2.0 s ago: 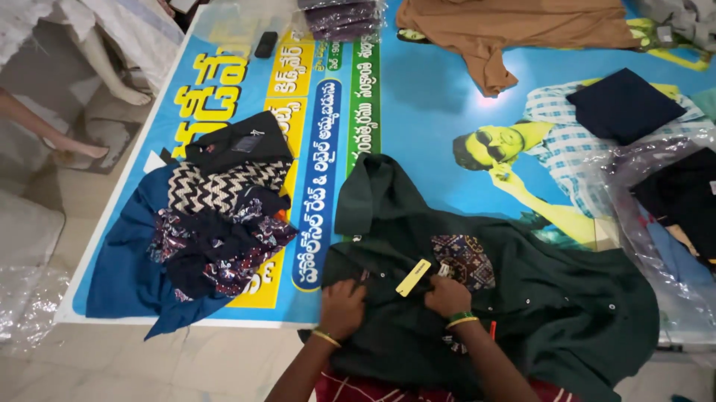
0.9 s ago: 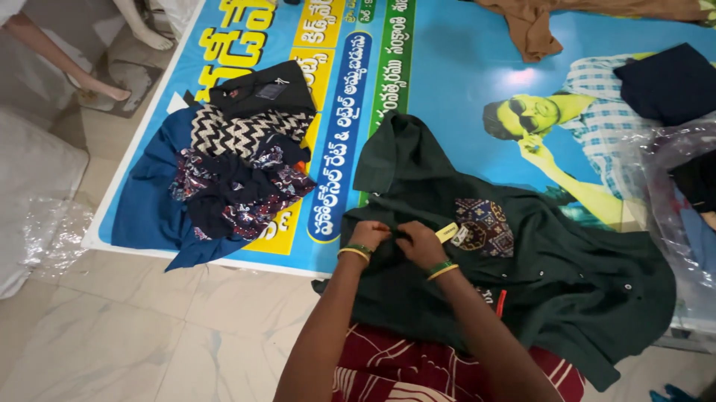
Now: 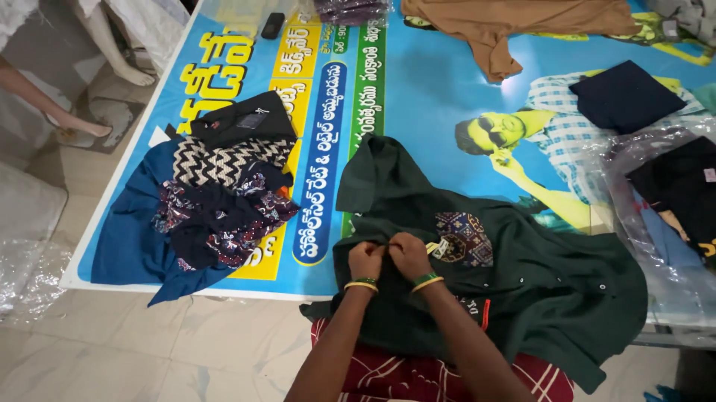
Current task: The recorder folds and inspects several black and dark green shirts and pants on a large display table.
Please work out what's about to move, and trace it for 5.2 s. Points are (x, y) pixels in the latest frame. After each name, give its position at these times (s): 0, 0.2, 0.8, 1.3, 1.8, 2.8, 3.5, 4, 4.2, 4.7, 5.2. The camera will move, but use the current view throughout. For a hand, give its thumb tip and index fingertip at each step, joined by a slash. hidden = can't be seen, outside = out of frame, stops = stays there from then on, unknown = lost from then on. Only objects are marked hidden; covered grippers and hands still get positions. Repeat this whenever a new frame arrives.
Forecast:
left hand: (383, 246)/(378, 247) (385, 251)/(384, 251) (389, 255)/(391, 255) (391, 246)/(394, 240) (394, 244)/(393, 248) (400, 253)/(400, 255) (389, 275)/(383, 271) (391, 266)/(386, 265) (391, 257)/(381, 257) (400, 278)/(393, 264) (394, 276)/(388, 262)
right hand: (393, 245)/(393, 242) (394, 250)/(392, 249) (397, 249)/(398, 248) (396, 250)/(398, 245) (403, 245)/(400, 247) (405, 249)/(404, 253) (400, 268)/(400, 259) (398, 256)/(398, 251) (399, 270)/(400, 262) (408, 263)/(407, 262) (390, 273)/(385, 264)

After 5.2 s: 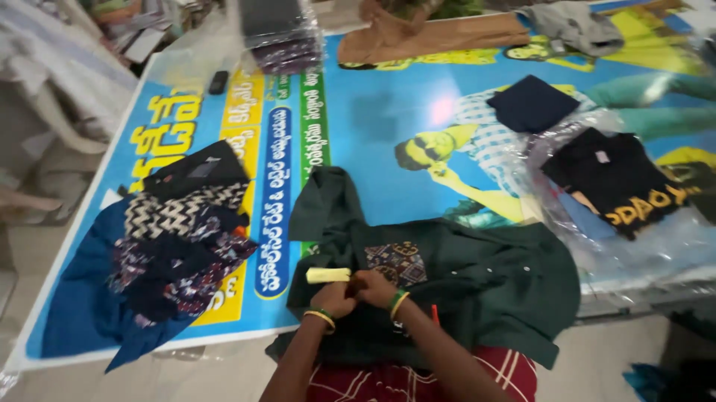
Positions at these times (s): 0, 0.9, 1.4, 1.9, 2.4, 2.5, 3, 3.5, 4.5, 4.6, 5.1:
dark green button-up shirt: (423, 286) (417, 282) (415, 290) (418, 292) (417, 290) (417, 294) (409, 288) (412, 286) (409, 289) stops
left hand: (356, 297)/(350, 285) (353, 282)/(349, 285) (356, 296)/(353, 294) (351, 291)/(352, 289) (352, 290)/(356, 290) (351, 303)/(349, 296) (364, 281)/(357, 281) (360, 279)/(365, 279) (367, 289)/(366, 292) (369, 290)/(368, 289) (365, 294)/(366, 293)
right hand: (352, 295)/(347, 287) (357, 289)/(361, 284) (356, 292)/(357, 289) (358, 288)/(361, 288) (377, 273)/(378, 271) (384, 257)/(385, 257) (367, 250)/(370, 248) (364, 286)/(367, 276) (373, 290)/(374, 286) stops

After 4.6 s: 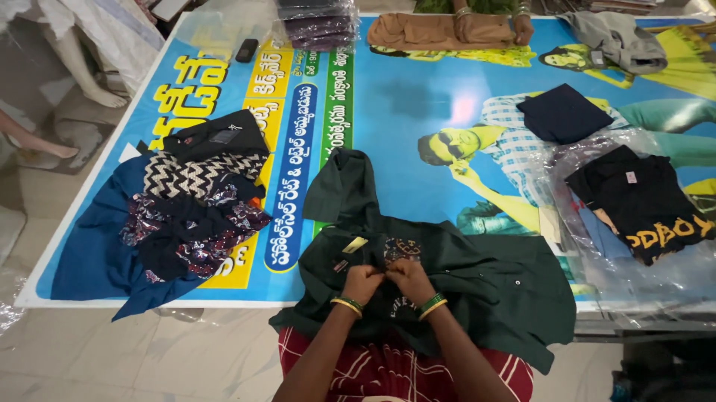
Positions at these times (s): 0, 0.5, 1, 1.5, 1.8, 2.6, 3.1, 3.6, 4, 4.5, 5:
dark green button-up shirt: (423, 281) (421, 282) (421, 278) (417, 275) (418, 277) (415, 277) (397, 264) (396, 265) (394, 264) stops
left hand: (384, 275)/(382, 274) (379, 278)/(380, 277) (373, 290)/(373, 290) (403, 271)/(404, 268) (404, 272)/(407, 274) (408, 275)/(411, 276) (357, 261)/(355, 259) (404, 261)/(401, 260) (408, 259)/(405, 256) (404, 257)/(403, 255) (408, 263)/(406, 270)
right hand: (389, 273)/(389, 270) (388, 277)/(388, 275) (426, 251)/(423, 233) (409, 256)/(408, 251) (412, 269)/(412, 262) (413, 265)/(415, 264) (431, 227)/(427, 230) (419, 239)/(422, 230) (416, 260)/(419, 257) (414, 255)/(416, 253) (413, 258)/(414, 259)

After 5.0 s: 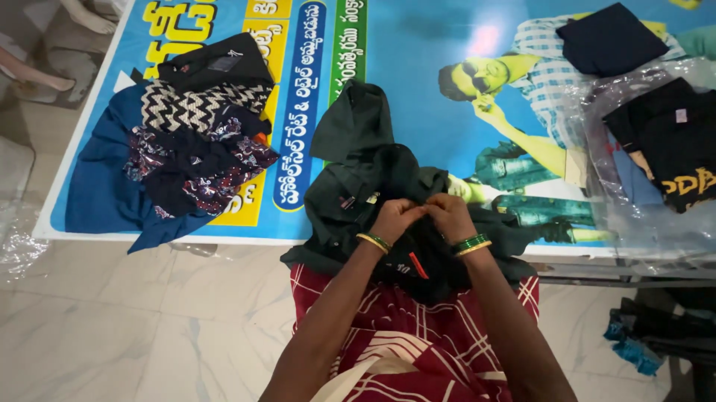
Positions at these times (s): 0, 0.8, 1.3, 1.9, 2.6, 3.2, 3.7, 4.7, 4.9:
left hand: (422, 210)/(418, 217) (435, 226)/(429, 223) (425, 217)/(428, 216) (423, 214)/(426, 212) (430, 218)/(425, 214) (424, 223)/(427, 223) (427, 232)/(427, 230) (435, 219)/(434, 219) (438, 223)/(430, 220)
right hand: (427, 206)/(428, 206) (442, 183)/(439, 182) (436, 219)/(435, 211) (439, 218)/(437, 221) (436, 215)/(438, 211) (434, 223)/(435, 221) (431, 222)/(428, 224) (442, 224)/(444, 216) (461, 218)/(462, 218)

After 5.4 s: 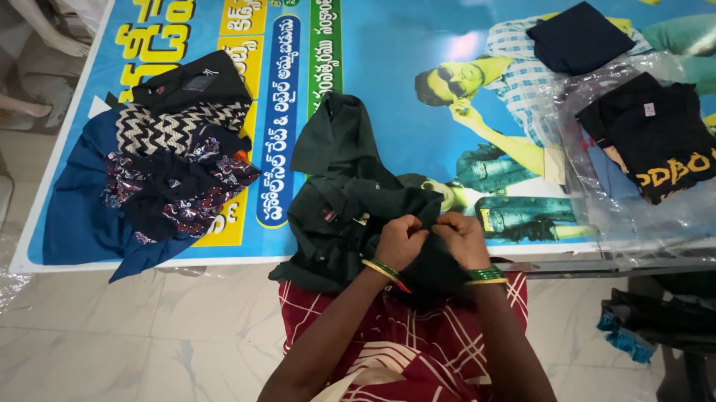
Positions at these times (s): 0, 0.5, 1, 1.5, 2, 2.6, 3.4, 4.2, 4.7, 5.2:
dark green button-up shirt: (375, 221) (373, 222) (377, 222) (450, 226) (400, 238) (436, 215) (411, 231) (388, 234) (390, 235) (386, 245)
left hand: (428, 234)/(421, 230) (415, 230)/(418, 229) (417, 234)/(418, 237) (347, 208)/(350, 205) (336, 253)/(303, 246) (275, 100)/(282, 90) (365, 291)/(354, 268) (386, 290)/(391, 256) (401, 299)/(409, 277) (410, 301)/(406, 301)
right hand: (436, 229)/(437, 227) (434, 231)/(433, 229) (429, 235)/(428, 233) (639, 211)/(630, 211) (438, 203)/(454, 173) (579, 199)/(568, 194) (428, 284)/(424, 258) (491, 171)/(493, 165) (492, 215)/(508, 211) (475, 237)/(476, 229)

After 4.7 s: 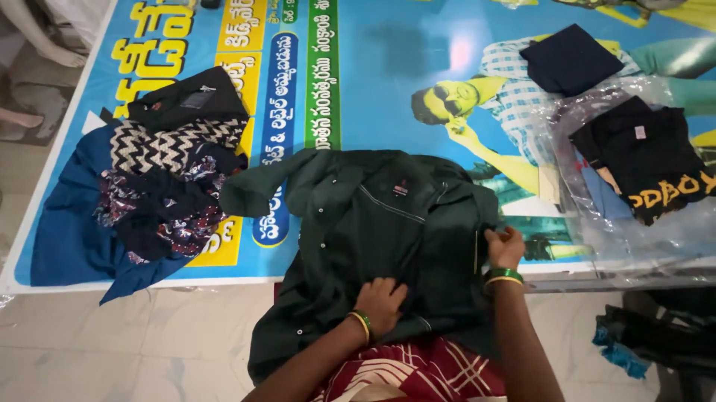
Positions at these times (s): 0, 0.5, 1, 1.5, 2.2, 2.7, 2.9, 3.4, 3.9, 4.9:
left hand: (397, 318)/(405, 296) (407, 319)/(403, 317) (438, 285)/(449, 262) (439, 261)/(439, 247) (437, 212)/(439, 210) (459, 173)/(452, 171) (455, 174)/(450, 168) (457, 167)/(452, 162) (453, 161)/(449, 153) (447, 160)/(441, 153)
right hand: (487, 230)/(503, 227) (470, 253)/(471, 246) (476, 223)/(481, 239) (476, 211)/(479, 203) (501, 194)/(501, 190) (463, 204)/(469, 207) (475, 202)/(473, 199) (458, 215)/(468, 209) (481, 211)/(477, 210) (481, 229)/(475, 220)

